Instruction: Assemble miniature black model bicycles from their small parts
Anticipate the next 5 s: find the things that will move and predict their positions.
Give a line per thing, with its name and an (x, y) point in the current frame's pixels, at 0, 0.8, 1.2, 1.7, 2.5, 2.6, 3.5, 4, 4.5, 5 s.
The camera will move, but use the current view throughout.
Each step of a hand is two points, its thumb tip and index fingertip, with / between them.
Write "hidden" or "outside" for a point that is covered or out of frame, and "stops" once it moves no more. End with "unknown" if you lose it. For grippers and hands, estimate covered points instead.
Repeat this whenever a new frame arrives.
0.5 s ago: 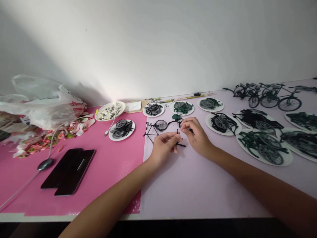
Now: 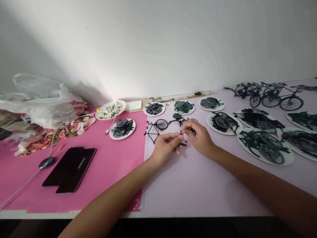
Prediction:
small black screwdriver: (183, 145) (183, 145) (183, 145) (183, 145) (181, 137) (183, 131) stops
left hand: (185, 136)/(185, 137) (182, 138)/(183, 137) (182, 139)/(183, 138) (180, 138)/(180, 138) (170, 131)/(170, 126) (170, 130)/(169, 126) (174, 133)/(173, 133) stops
right hand: (184, 128)/(184, 132) (183, 129)/(181, 133) (185, 131)/(182, 136) (180, 132)/(178, 135) (179, 136)/(179, 138) (181, 131)/(180, 132) stops

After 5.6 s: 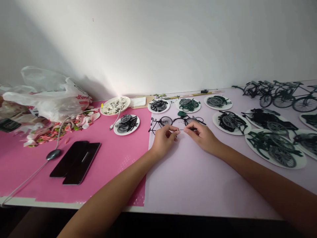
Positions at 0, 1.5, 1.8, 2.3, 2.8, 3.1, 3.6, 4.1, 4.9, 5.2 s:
left hand: (180, 132)/(177, 132) (175, 129)/(174, 129) (175, 128)/(175, 127) (174, 126)/(174, 125) (177, 124)/(173, 124) (181, 125)/(176, 125) stops
right hand: (185, 130)/(186, 133) (183, 134)/(183, 133) (182, 130)/(182, 131) (180, 128)/(180, 130) (189, 125)/(187, 128) (188, 126)/(187, 129) (188, 128)/(186, 131) (188, 127)/(186, 131) (189, 128)/(186, 132) (188, 128)/(186, 134)

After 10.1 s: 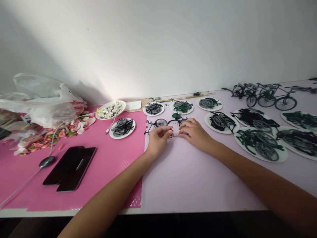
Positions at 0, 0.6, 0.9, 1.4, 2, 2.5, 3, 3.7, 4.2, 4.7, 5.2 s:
small black screwdriver: (178, 136) (186, 128) (186, 128) (186, 128) (184, 127) (186, 129) (186, 131) stops
small black V-shaped bicycle part: (172, 134) (173, 134) (173, 134) (173, 135) (175, 136) (177, 138) stops
left hand: (174, 130)/(172, 129) (174, 130)/(172, 130) (175, 130)/(172, 130) (175, 131)/(173, 130) (176, 132)/(173, 132) (179, 134)/(175, 134) stops
right hand: (179, 134)/(179, 136) (180, 128)/(181, 129) (181, 127)/(181, 129) (181, 128)/(180, 128) (181, 130)/(180, 128) (181, 128)/(184, 134) (180, 129)/(184, 137) (180, 130)/(182, 134) (180, 129)/(185, 140) (178, 133)/(178, 136) (178, 133)/(179, 137)

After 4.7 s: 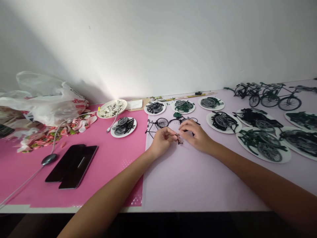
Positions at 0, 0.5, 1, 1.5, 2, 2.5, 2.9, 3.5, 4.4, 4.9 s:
black model bicycle frame with rear wheel: (156, 125) (156, 125) (156, 125) (156, 125) (156, 126) (156, 127) (156, 123) (160, 120) (168, 121) (168, 122)
small black V-shaped bicycle part: (179, 140) (179, 139) (178, 138) (177, 134) (179, 129) (179, 130) (179, 130) (179, 128) (178, 132) (178, 133)
left hand: (182, 137)/(175, 136) (181, 135)/(175, 135) (180, 133)/(174, 133) (175, 129)/(172, 130) (169, 122)/(166, 125) (155, 130)/(143, 136) (157, 125)/(151, 129) (162, 125)/(160, 122) (176, 132)/(170, 129) (177, 132)/(170, 129)

